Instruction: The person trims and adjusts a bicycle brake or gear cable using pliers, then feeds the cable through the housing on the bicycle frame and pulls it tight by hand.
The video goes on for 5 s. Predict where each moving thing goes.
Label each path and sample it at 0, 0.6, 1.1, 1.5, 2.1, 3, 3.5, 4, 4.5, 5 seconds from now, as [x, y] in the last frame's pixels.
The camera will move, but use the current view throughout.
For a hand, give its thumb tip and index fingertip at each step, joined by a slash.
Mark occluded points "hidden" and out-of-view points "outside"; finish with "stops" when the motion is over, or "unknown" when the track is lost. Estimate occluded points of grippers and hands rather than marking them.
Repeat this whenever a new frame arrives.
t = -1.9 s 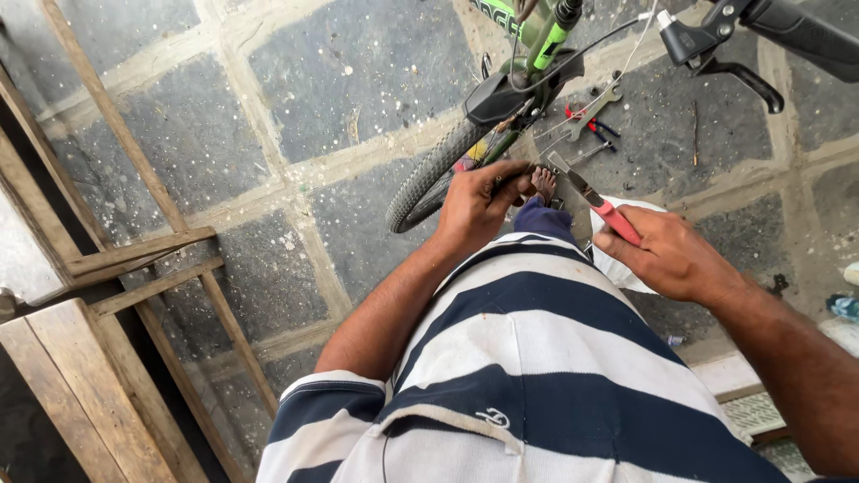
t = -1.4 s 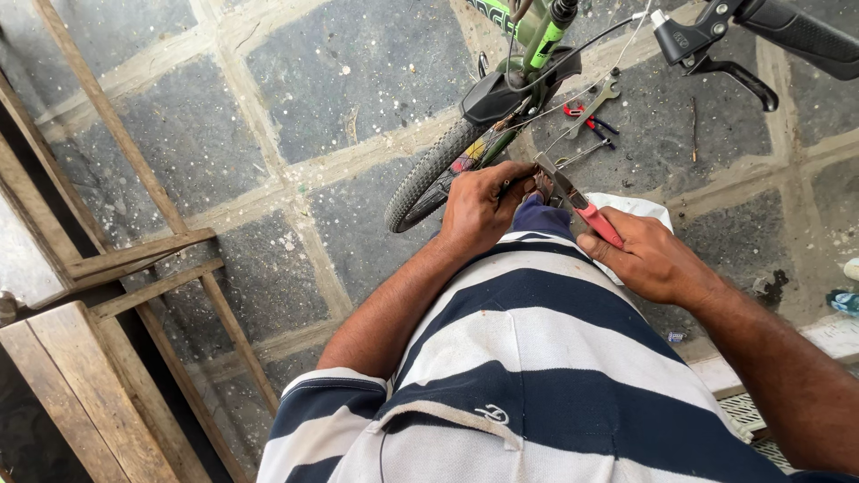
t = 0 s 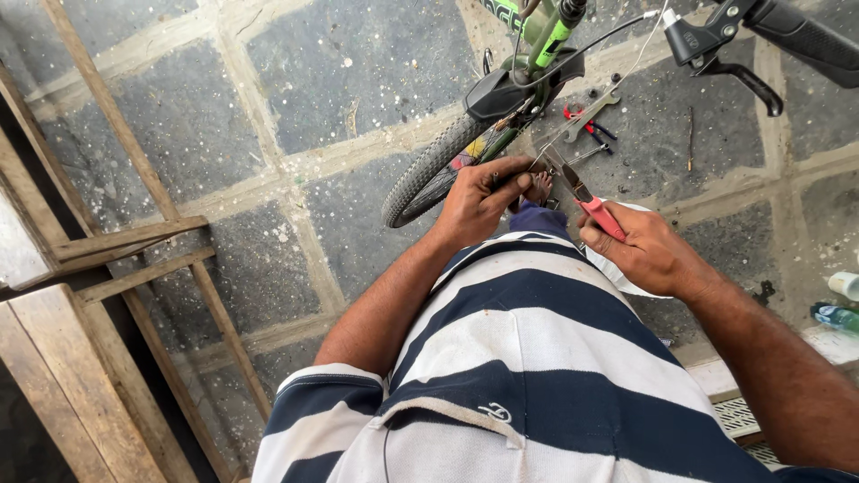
red-handled pliers: [587, 199] [587, 196] [583, 195] [594, 186] [579, 201] [580, 186] [575, 186] [559, 205] [601, 205] [609, 194]
thin steel brake cable: [557, 137] [560, 135] [563, 143] [551, 136] [547, 138] [538, 132] [540, 134] [534, 135] [558, 145] [550, 136]
left hand: [528, 178]/[543, 166] [525, 179]/[529, 165] [528, 179]/[533, 163] [528, 172]/[538, 158] [523, 174]/[529, 163] [516, 169]/[526, 157] [517, 171]/[533, 162] [513, 157]/[527, 146] [539, 167]/[538, 155] [548, 180]/[546, 171]
right hand: [581, 230]/[583, 224] [582, 227]/[601, 223] [581, 228]/[602, 216] [586, 219]/[589, 207] [581, 238]/[580, 238] [579, 222]/[578, 216] [573, 221]/[589, 223] [566, 238]/[587, 235] [602, 241]/[611, 243] [603, 227]/[622, 209]

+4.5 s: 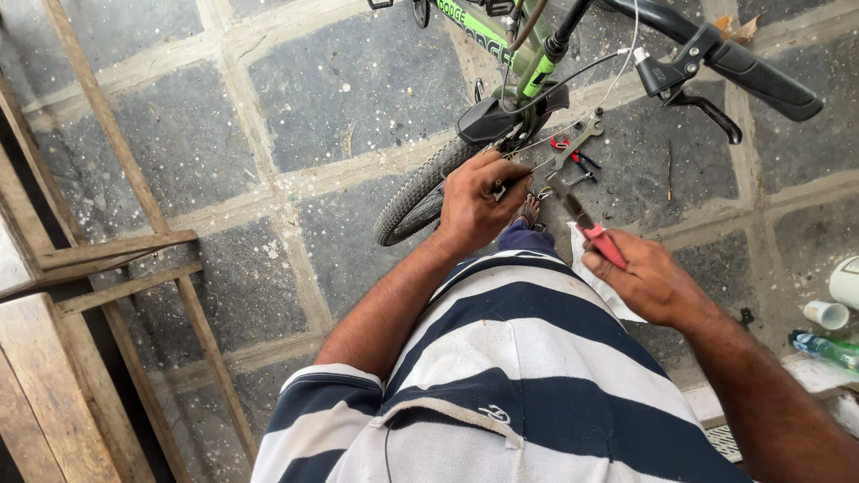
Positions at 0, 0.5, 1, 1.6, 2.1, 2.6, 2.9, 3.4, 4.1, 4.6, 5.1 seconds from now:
red-handled pliers: [584, 221] [591, 212] [597, 205] [587, 207] [577, 218] [599, 198] [590, 201] [553, 213] [564, 208] [559, 206] [575, 190]
thin steel brake cable: [544, 164] [536, 156] [530, 172] [537, 162] [534, 171] [538, 174] [529, 167] [522, 170] [526, 156] [535, 156] [523, 147]
left hand: [526, 184]/[525, 173] [534, 196]/[532, 188] [528, 213]/[537, 201] [518, 192]/[527, 180] [515, 198]/[524, 185] [514, 205]/[523, 189] [503, 200]/[519, 191] [494, 192]/[513, 189] [504, 184]/[516, 174] [510, 193]/[513, 179] [481, 163]/[494, 148]
right hand: [585, 255]/[593, 259] [586, 242]/[603, 227] [593, 238]/[603, 241] [583, 240]/[594, 227] [582, 249]/[580, 253] [600, 233]/[591, 235] [593, 236]/[582, 226] [555, 249]/[558, 243] [562, 238]/[562, 228] [558, 232]/[572, 217] [575, 225]/[574, 212]

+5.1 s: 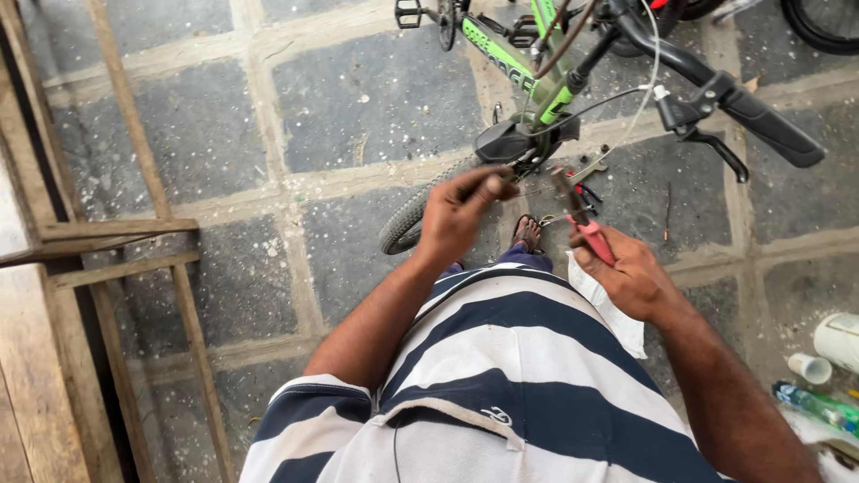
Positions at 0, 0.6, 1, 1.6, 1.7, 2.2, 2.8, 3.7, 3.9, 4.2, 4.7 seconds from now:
red-handled pliers: [581, 219] [514, 165] [538, 136] [641, 220] [630, 238] [642, 254] [649, 266] [647, 258] [635, 252] stops
thin steel brake cable: [537, 172] [495, 166] [515, 178] [597, 139] [613, 149] [638, 184] [620, 207] [619, 206] [621, 203] [623, 197] [610, 206]
left hand: [496, 183]/[509, 170] [479, 166]/[503, 164] [513, 205]/[522, 183] [550, 155]/[565, 143] [579, 160]/[585, 143] [616, 195]/[619, 177] [601, 223]/[616, 209] [592, 224]/[615, 208] [586, 228]/[608, 212] [581, 227]/[603, 214] [572, 237]/[592, 220]
right hand: [579, 251]/[578, 239] [502, 199]/[510, 179] [518, 194]/[516, 178] [620, 269]/[607, 249] [619, 283]/[608, 256] [633, 296]/[617, 278] [654, 307]/[626, 298] [640, 293]/[621, 281] [620, 290]/[622, 290] [625, 281]/[631, 268] [623, 278]/[636, 274]

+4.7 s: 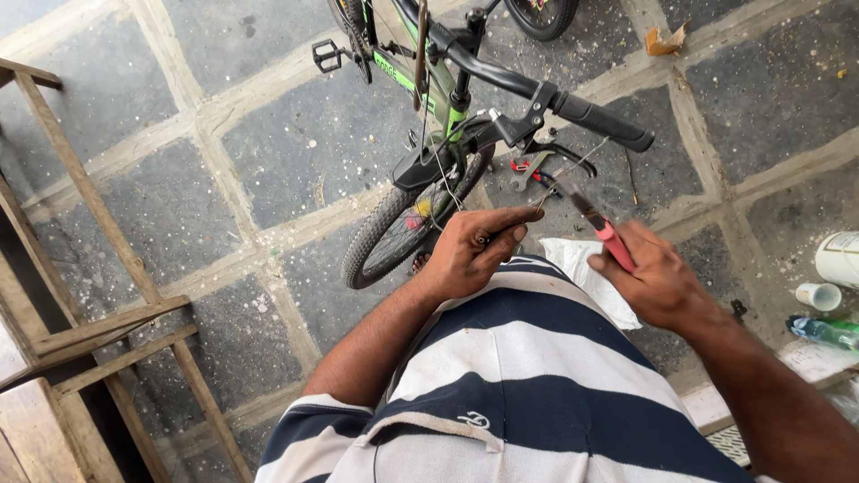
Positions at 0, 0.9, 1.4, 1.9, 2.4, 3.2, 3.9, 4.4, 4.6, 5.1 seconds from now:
red-handled pliers: [600, 225] [582, 243] [579, 260] [576, 249] [572, 252] [618, 219] [566, 214] [563, 202] [564, 205] [600, 220]
thin steel brake cable: [550, 192] [542, 199] [543, 211] [542, 205] [535, 207] [565, 180] [558, 166] [545, 164] [530, 153] [513, 148]
left hand: [522, 229]/[539, 209] [525, 225]/[526, 217] [526, 228]/[528, 222] [527, 227]/[536, 219] [520, 226]/[533, 212] [526, 201]/[533, 184] [522, 187]/[533, 189] [515, 182]/[525, 173] [507, 177]/[516, 163] [473, 167]/[485, 158]
right hand: [593, 255]/[607, 248] [578, 281]/[593, 269] [572, 288]/[591, 281] [568, 279]/[587, 271] [562, 277]/[575, 266] [602, 261]/[597, 268] [549, 247]/[560, 235] [543, 221]/[561, 207] [546, 236]/[552, 217] [573, 247]/[581, 243]

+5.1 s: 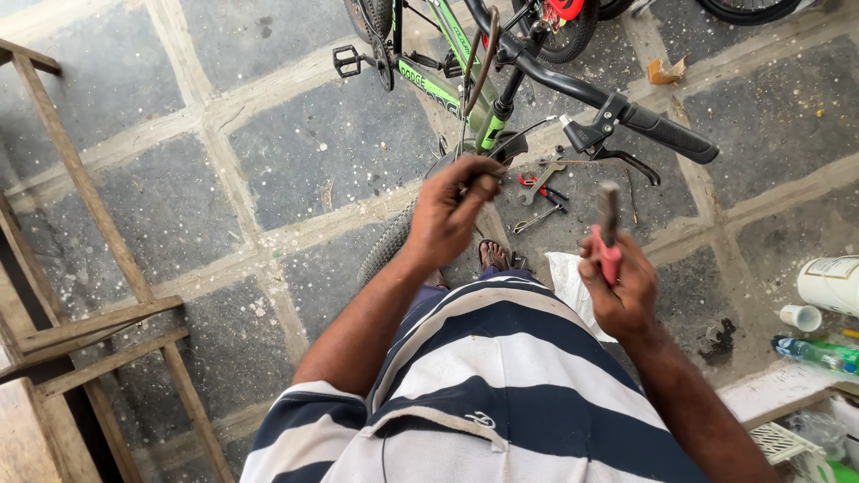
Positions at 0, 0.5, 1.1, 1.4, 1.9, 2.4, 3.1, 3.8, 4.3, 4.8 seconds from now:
red-handled pliers: [609, 237] [728, 224] [778, 225] [843, 277] [682, 182] [535, 217] [494, 230] [465, 209] [440, 230] [532, 134]
thin steel brake cable: [530, 164] [485, 149] [521, 190] [523, 206] [525, 178] [490, 167] [459, 182] [434, 198] [430, 180] [392, 174]
left hand: [491, 180]/[502, 172] [445, 171]/[452, 165] [516, 210]/[521, 201] [527, 227]/[535, 214] [503, 193]/[514, 181] [478, 201]/[490, 184] [455, 211]/[466, 181] [422, 228]/[431, 200] [421, 168]/[414, 140] [377, 170]/[381, 163]
right hand: [583, 262]/[590, 258] [660, 252]/[649, 251] [658, 191]/[653, 192] [651, 191]/[654, 184] [589, 207]/[575, 197] [555, 232]/[537, 219] [526, 230]/[529, 226] [497, 232]/[522, 225] [488, 245]/[492, 222] [571, 174]/[560, 160]

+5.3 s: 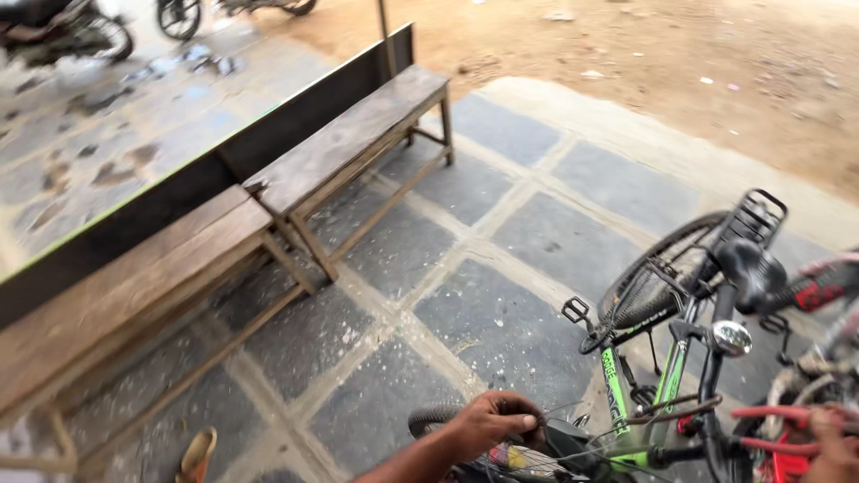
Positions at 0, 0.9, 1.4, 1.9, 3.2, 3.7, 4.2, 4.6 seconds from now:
red-handled pliers: [799, 429] [713, 437] [723, 457] stops
thin steel brake cable: [553, 411] [538, 374] [518, 376] [524, 393] [578, 459] [557, 441] [542, 443] [535, 445]
left hand: [532, 421]/[542, 423] [520, 394]/[529, 395] [497, 395]/[507, 395] [502, 411]/[513, 413] [526, 410]/[543, 392] [536, 460]/[562, 432] [525, 448]/[534, 437] [515, 444]/[525, 442]
right hand: [827, 401]/[820, 409] [722, 440]/[746, 433] unknown

